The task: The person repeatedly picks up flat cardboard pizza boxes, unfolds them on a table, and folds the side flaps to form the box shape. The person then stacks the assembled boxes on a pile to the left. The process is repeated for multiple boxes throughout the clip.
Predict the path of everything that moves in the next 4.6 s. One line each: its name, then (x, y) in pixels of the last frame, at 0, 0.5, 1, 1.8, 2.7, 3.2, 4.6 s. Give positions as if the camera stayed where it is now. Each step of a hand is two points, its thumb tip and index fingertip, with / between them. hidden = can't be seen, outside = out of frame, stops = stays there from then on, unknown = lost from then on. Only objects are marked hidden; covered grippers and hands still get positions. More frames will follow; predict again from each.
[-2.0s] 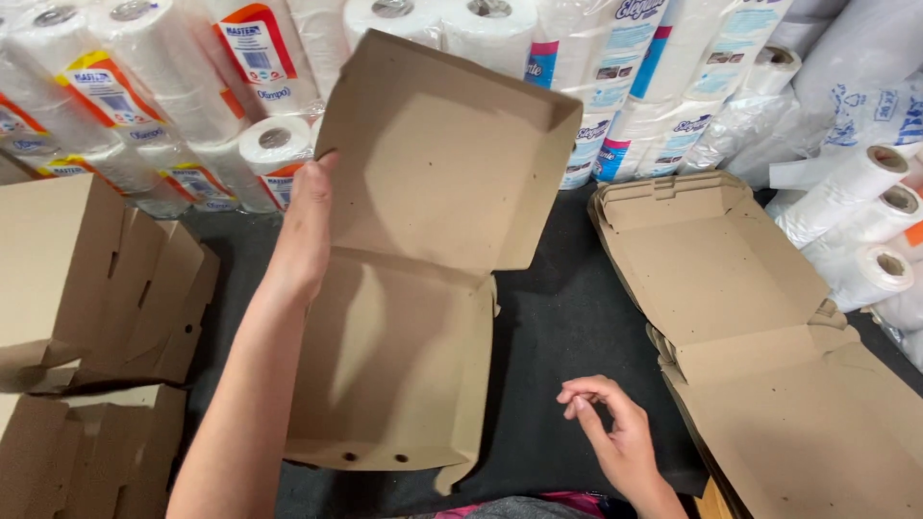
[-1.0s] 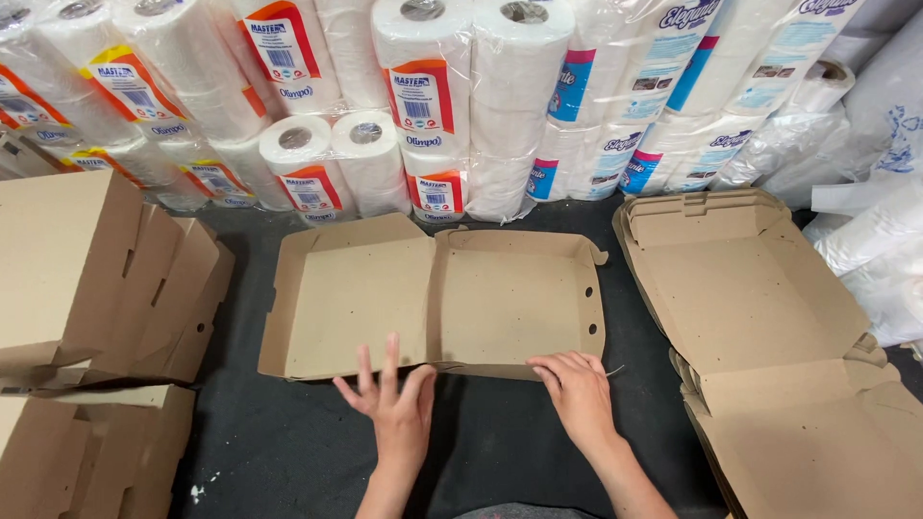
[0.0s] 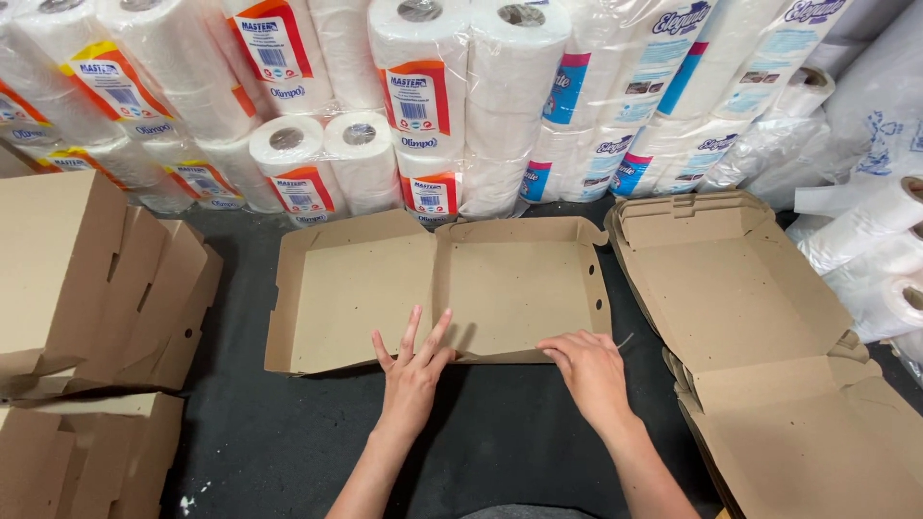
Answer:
brown cardboard pizza box: (440, 293) (443, 302) (443, 299) (443, 302) (616, 385) (864, 443) (792, 369)
left hand: (440, 360)/(448, 364) (302, 387)/(303, 382) (288, 376)/(289, 367) (303, 439)/(305, 423) (358, 406)/(378, 356) (626, 272)/(648, 262) (415, 458)/(427, 443)
right hand: (544, 353)/(537, 348) (482, 377)/(479, 364) (391, 363)/(370, 361) (556, 368)/(551, 342) outside outside (556, 488)/(534, 488)

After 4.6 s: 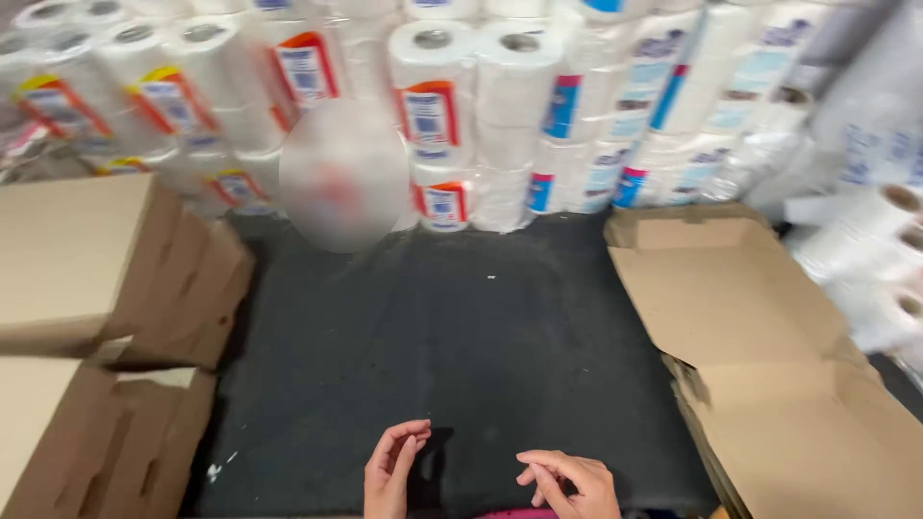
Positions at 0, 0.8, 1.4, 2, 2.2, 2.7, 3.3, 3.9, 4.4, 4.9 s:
brown cardboard pizza box: (36, 432) (36, 432) outside (262, 348) (374, 295) (524, 314) (517, 316) (516, 301) (515, 283) (502, 269)
left hand: (413, 438)/(425, 426) outside outside outside (264, 485)/(183, 456) (496, 366)/(517, 356) (498, 338)/(511, 327) (503, 335)/(514, 314) (508, 335)/(515, 330) (508, 340)/(513, 330)
right hand: (539, 463)/(519, 462) (160, 425)/(143, 395) (102, 470)/(85, 377) (339, 404)/(334, 404) (452, 349)/(460, 332) (582, 366)/(592, 322) (574, 332)/(578, 272) (572, 284)/(567, 239) (567, 253)/(571, 223) (610, 295)/(602, 283)

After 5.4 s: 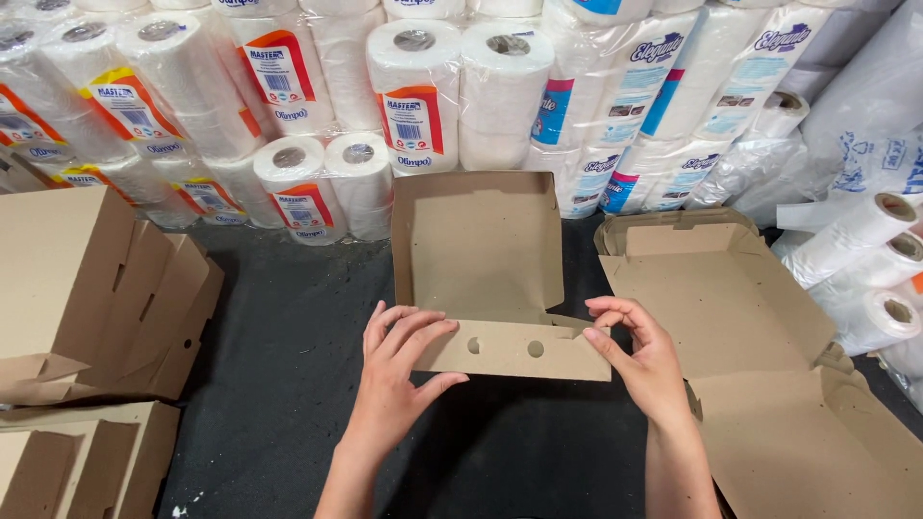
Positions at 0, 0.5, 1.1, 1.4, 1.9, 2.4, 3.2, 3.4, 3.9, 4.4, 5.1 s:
brown cardboard pizza box: (487, 291) (487, 296) (489, 296) (490, 293) (491, 295) (489, 300) (488, 300) (487, 301) (488, 312) (487, 324) (569, 297)
left hand: (470, 377)/(454, 325) (466, 390)/(454, 338) (464, 384)/(449, 334) (462, 379)/(447, 330) (459, 385)/(451, 332) (423, 358)/(424, 374) (409, 335)/(421, 356) (380, 325)/(398, 344) (427, 355)/(414, 371) (401, 381)/(411, 412) (534, 420)/(524, 403)
right hand: (589, 331)/(590, 311) (582, 334)/(578, 320) (622, 324)/(624, 315) (636, 377)/(623, 327) (588, 375)/(626, 347) (583, 386)/(608, 354) (584, 386)/(607, 355) (585, 384)/(611, 355) (685, 395)/(608, 315) (553, 265)/(568, 247) (695, 296)/(702, 293)

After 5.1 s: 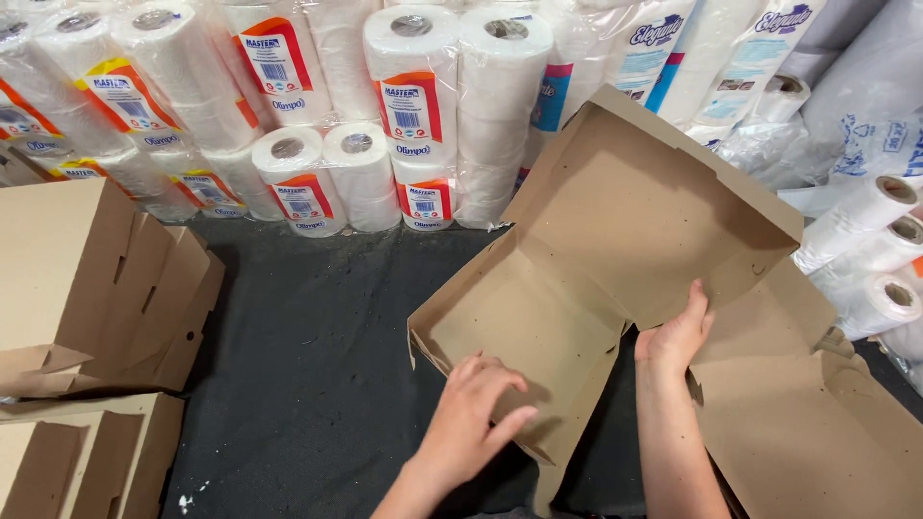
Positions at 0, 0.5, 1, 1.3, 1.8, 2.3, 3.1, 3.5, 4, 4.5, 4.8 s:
brown cardboard pizza box: (570, 288) (550, 271) (530, 276) (538, 277) (533, 277) (535, 276) (536, 274) (535, 277) (475, 290) (393, 305) (414, 296)
left hand: (536, 411)/(526, 393) (486, 395)/(508, 379) (449, 365)/(471, 353) (500, 354)/(492, 355) (476, 340)/(484, 356) (482, 338)/(485, 352) (518, 342)/(514, 346) (508, 341)/(500, 341) (432, 357)/(425, 366) (367, 383)/(360, 396) (472, 381)/(473, 357)
right hand: (697, 285)/(704, 282) (651, 300)/(660, 299) (572, 319)/(608, 293) (572, 326)/(658, 302) (532, 367)/(535, 348) (535, 368)/(534, 352) (537, 358)/(538, 363) (549, 358)/(542, 359) (580, 359)/(596, 325) (507, 364)/(504, 364) (495, 370)/(491, 367)

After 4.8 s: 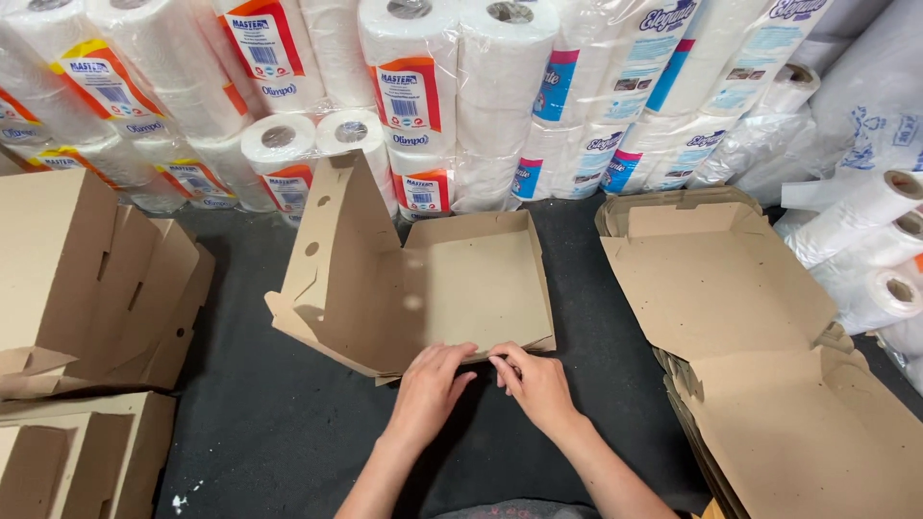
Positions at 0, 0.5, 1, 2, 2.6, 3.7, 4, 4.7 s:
brown cardboard pizza box: (411, 288) (412, 286) (408, 286) (386, 295) (410, 308) (441, 288) (431, 289) (428, 291)
left hand: (472, 375)/(472, 350) (472, 349)/(476, 351) (472, 350)/(475, 348) (502, 355)/(498, 358) (471, 241)/(469, 235) (356, 328)/(320, 306) (382, 333)/(334, 304) (411, 359)/(430, 360)
right hand: (494, 363)/(490, 360) (545, 352)/(543, 345) (536, 350)/(529, 351) (561, 330)/(568, 303) (596, 347)/(575, 308) (501, 433)/(500, 375) (511, 401)/(522, 401) (551, 343)/(566, 347)

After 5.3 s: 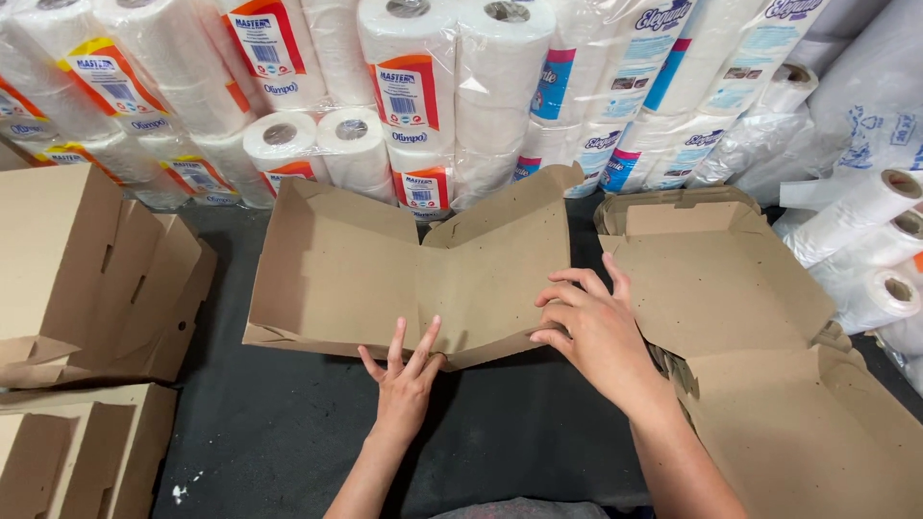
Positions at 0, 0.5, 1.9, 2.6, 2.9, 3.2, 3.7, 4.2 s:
brown cardboard pizza box: (430, 288) (465, 299) (477, 308) (479, 315) (482, 314) (489, 324) (692, 350) (823, 387)
left hand: (426, 356)/(436, 370) (441, 374)/(442, 376) (297, 369)/(320, 363) (273, 417)/(239, 392) (352, 417)/(326, 399) (341, 407)/(324, 393) (451, 362)/(438, 319) (627, 246)/(628, 230)
right hand: (530, 332)/(547, 335) (600, 352)/(617, 360) (424, 382)/(403, 383) (503, 396)/(494, 373) (660, 362)/(660, 347) (687, 361)/(680, 341) outside outside

